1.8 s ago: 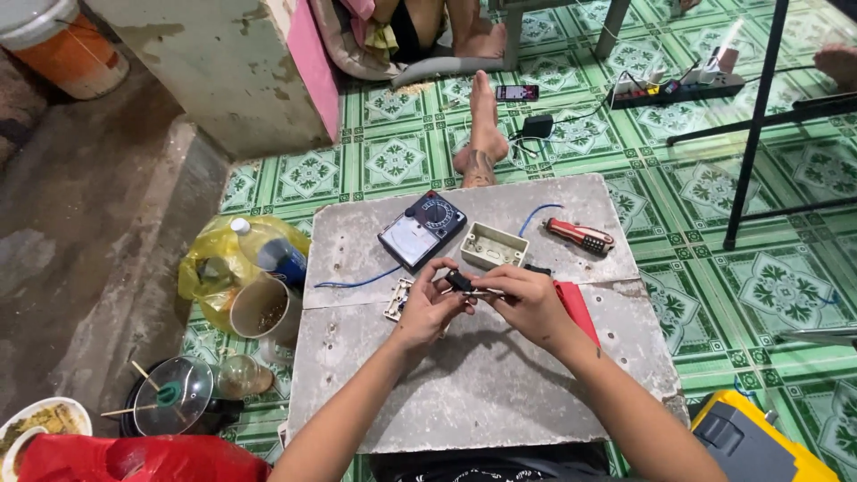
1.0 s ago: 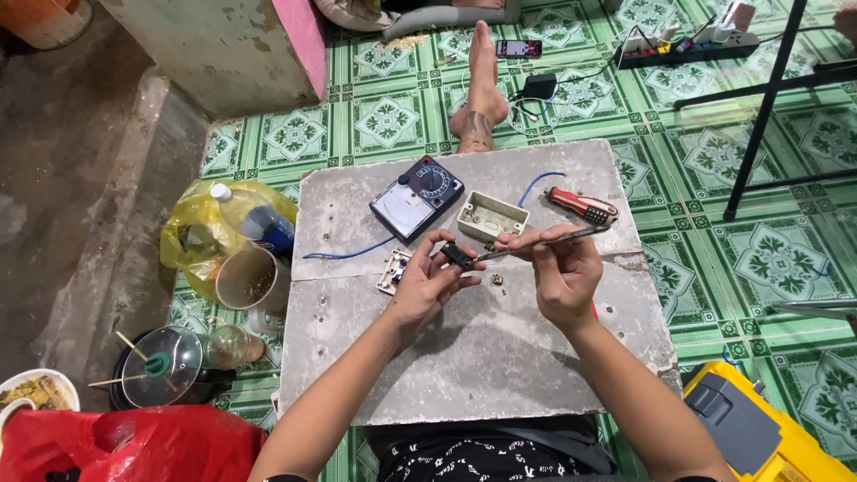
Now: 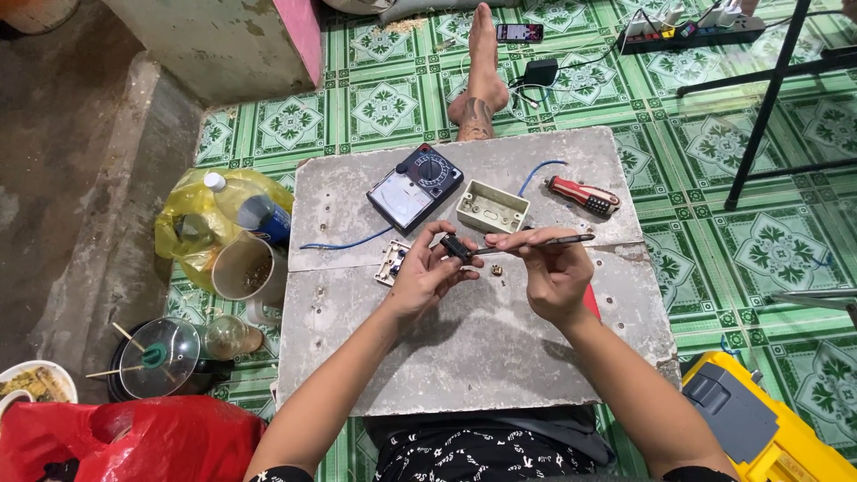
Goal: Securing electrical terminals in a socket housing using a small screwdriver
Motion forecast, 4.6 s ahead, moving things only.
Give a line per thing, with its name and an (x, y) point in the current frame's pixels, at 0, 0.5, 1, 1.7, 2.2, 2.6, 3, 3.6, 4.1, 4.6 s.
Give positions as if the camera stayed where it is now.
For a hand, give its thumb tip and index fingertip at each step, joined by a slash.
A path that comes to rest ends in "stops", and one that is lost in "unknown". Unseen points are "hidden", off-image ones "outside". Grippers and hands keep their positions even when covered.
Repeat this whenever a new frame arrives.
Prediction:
right hand: (526, 243)/(529, 243) (515, 247)/(528, 239) (516, 240)/(520, 234) (511, 247)/(522, 241) (513, 246)/(514, 247) (514, 239)/(509, 236) (527, 238)/(529, 233) (525, 237)/(532, 240) (523, 237)/(517, 222) (528, 233)/(533, 233)

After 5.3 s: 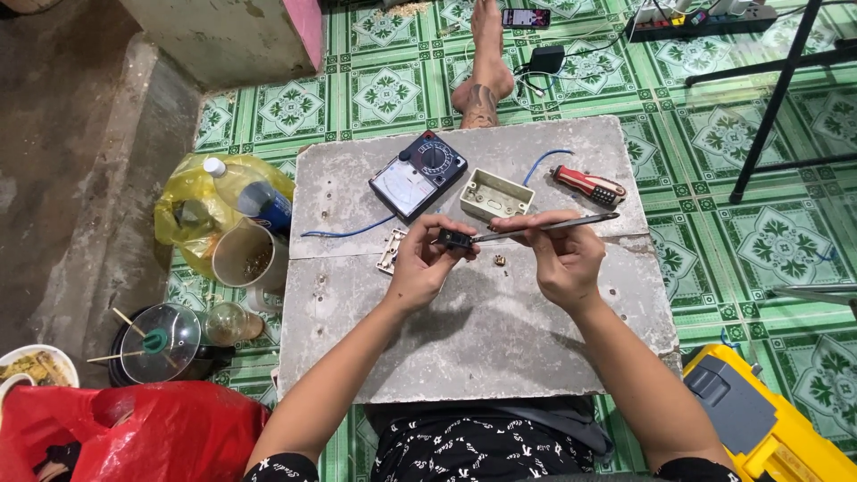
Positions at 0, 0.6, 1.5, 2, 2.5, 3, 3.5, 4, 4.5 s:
thin metal screwdriver shaft: (542, 226) (538, 228) (540, 227) (539, 234) (538, 233) (535, 227) (535, 231) (535, 231) (535, 246)
left hand: (463, 244)/(452, 225) (458, 243)/(448, 219) (460, 249)/(453, 219) (465, 252)/(458, 223) (464, 252)/(458, 221) (463, 252)/(456, 224) (464, 253)/(458, 223) (466, 257)/(471, 222) (468, 259)/(472, 224)
right hand: (530, 226)/(530, 225) (526, 230)/(517, 202) (542, 229)/(521, 211) (529, 240)/(520, 228) (530, 234)/(521, 231) (530, 228)/(517, 219) (521, 232)/(514, 234) (526, 236)/(514, 230) (505, 255)/(524, 248)

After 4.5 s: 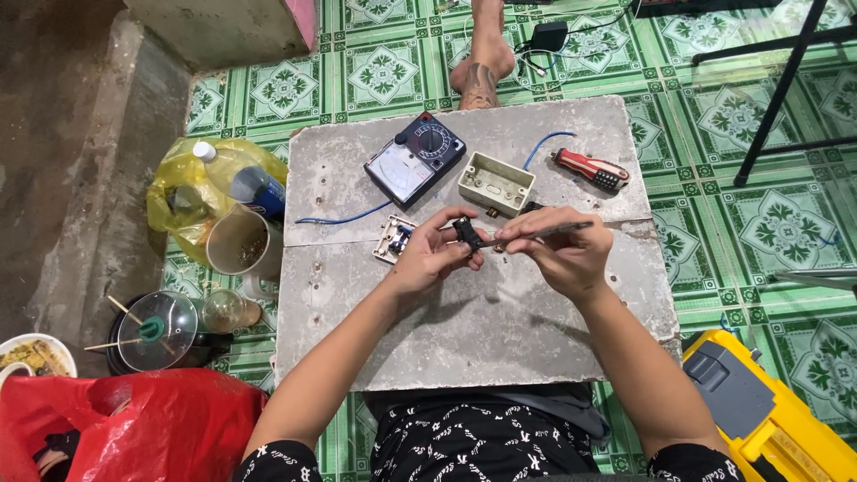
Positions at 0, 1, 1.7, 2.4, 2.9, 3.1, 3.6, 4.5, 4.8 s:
small black socket module: (467, 233) (456, 226) (427, 208) (406, 202) (410, 202) (410, 202) (408, 201) (415, 203) (417, 205)
thin metal screwdriver shaft: (537, 233) (541, 236) (524, 224) (492, 217) (488, 223) stops
white socket faceplate with blue wires: (395, 240) (395, 240) (428, 257) (422, 254) stops
left hand: (467, 245)/(472, 209) (462, 237)/(457, 207) (438, 217)/(437, 194) (416, 208)/(415, 190) (414, 214)/(427, 189) (414, 215)/(425, 188) (412, 212)/(422, 186) (413, 216)/(429, 192) (414, 217)/(431, 194)
right hand: (506, 243)/(525, 235) (527, 244)/(508, 235) (561, 223)/(505, 222) (504, 222)/(507, 217) (490, 225)/(473, 216) (491, 225)/(473, 218) (493, 225)/(476, 221) (502, 228)/(474, 221) (500, 229)/(477, 224)

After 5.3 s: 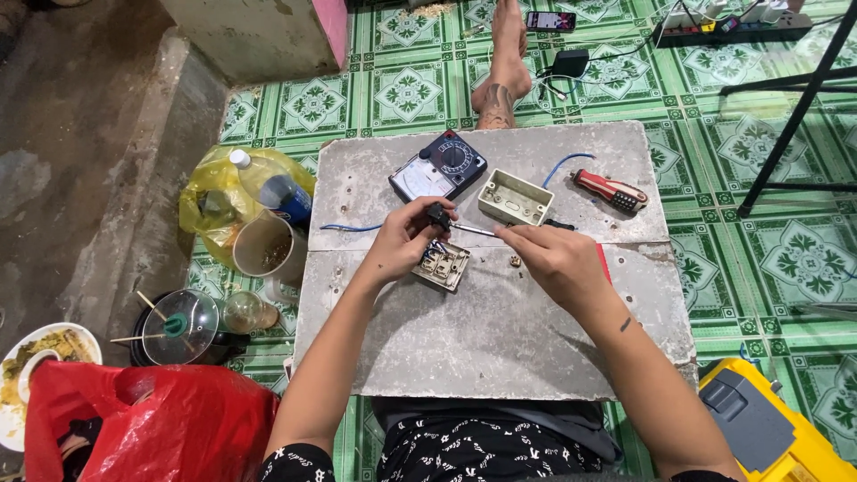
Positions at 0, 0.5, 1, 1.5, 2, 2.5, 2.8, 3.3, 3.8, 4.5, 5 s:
left hand: (436, 227)/(452, 205) (436, 224)/(450, 203) (435, 222)/(449, 202) (437, 223)/(450, 204) (438, 222)/(449, 202) (437, 223)/(449, 204) (439, 224)/(450, 206) (439, 224)/(450, 205) (438, 224)/(449, 206) (430, 217)/(426, 178) (437, 223)/(443, 182)
right hand: (517, 238)/(500, 230) (512, 236)/(500, 235) (511, 236)/(501, 231) (509, 235)/(502, 229) (509, 235)/(504, 231) (502, 243)/(505, 234) (505, 239)/(505, 232) (506, 240)/(508, 236) (504, 244)/(507, 233) (521, 236)/(520, 227) (502, 254)/(506, 241)

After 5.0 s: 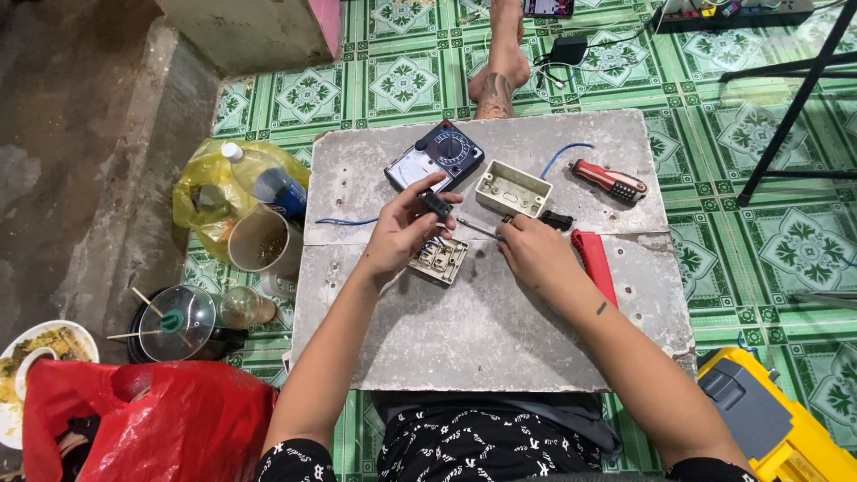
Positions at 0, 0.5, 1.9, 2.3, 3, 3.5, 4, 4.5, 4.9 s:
small black socket module: (435, 204) (477, 243) (469, 234) (455, 250) (453, 252) stops
thin metal screwdriver shaft: (499, 237) hidden (504, 240) (504, 240) (504, 240) (504, 240) (504, 240) (495, 241) (483, 223)
white socket faceplate with blue wires: (437, 257) (420, 244) (448, 256) (447, 262) (447, 260) (448, 260) (448, 259) (457, 260) (459, 261)
left hand: (435, 216)/(441, 173) (476, 257)/(483, 203) (430, 253)/(437, 241) (435, 254)/(442, 244) (436, 257)/(441, 245) (437, 260)/(441, 244) (436, 263)/(442, 244) (442, 270)/(446, 242) (451, 279)/(453, 245)
right hand: (501, 246)/(505, 233) (491, 235)/(468, 223) (475, 246)/(479, 231) (459, 270)/(465, 255) (456, 266)/(463, 258) (458, 269)/(466, 259) (452, 268)/(463, 261) (491, 247)/(485, 246) (502, 242)/(499, 236)

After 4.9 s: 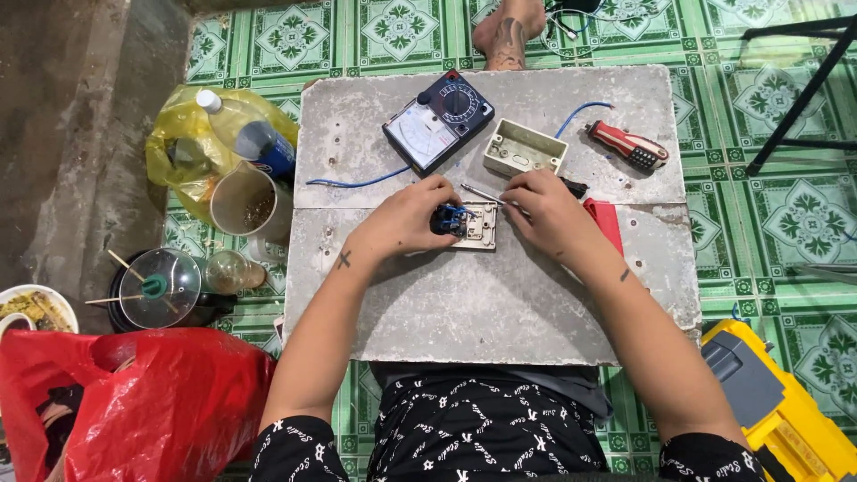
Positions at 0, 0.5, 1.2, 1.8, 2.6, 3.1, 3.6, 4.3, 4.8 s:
white socket faceplate with blue wires: (461, 225) (459, 231) (456, 243) (456, 241) (450, 239) (450, 239) (450, 239) (452, 239) (463, 224)
left hand: (452, 244)/(455, 208) (443, 249)/(451, 214) (437, 257)/(451, 224) (442, 258)/(456, 221) (475, 202)/(472, 163) (429, 162)/(447, 159) (434, 188)/(439, 188) (439, 268)/(463, 207) (454, 253)/(465, 200)
right hand: (508, 205)/(505, 198) (509, 209)/(511, 199) (485, 205)/(487, 201) (496, 201)/(505, 200) (494, 214)/(493, 203) (497, 215)/(494, 205) (477, 205)/(469, 194) (484, 202)/(492, 202) (496, 216)/(498, 211)

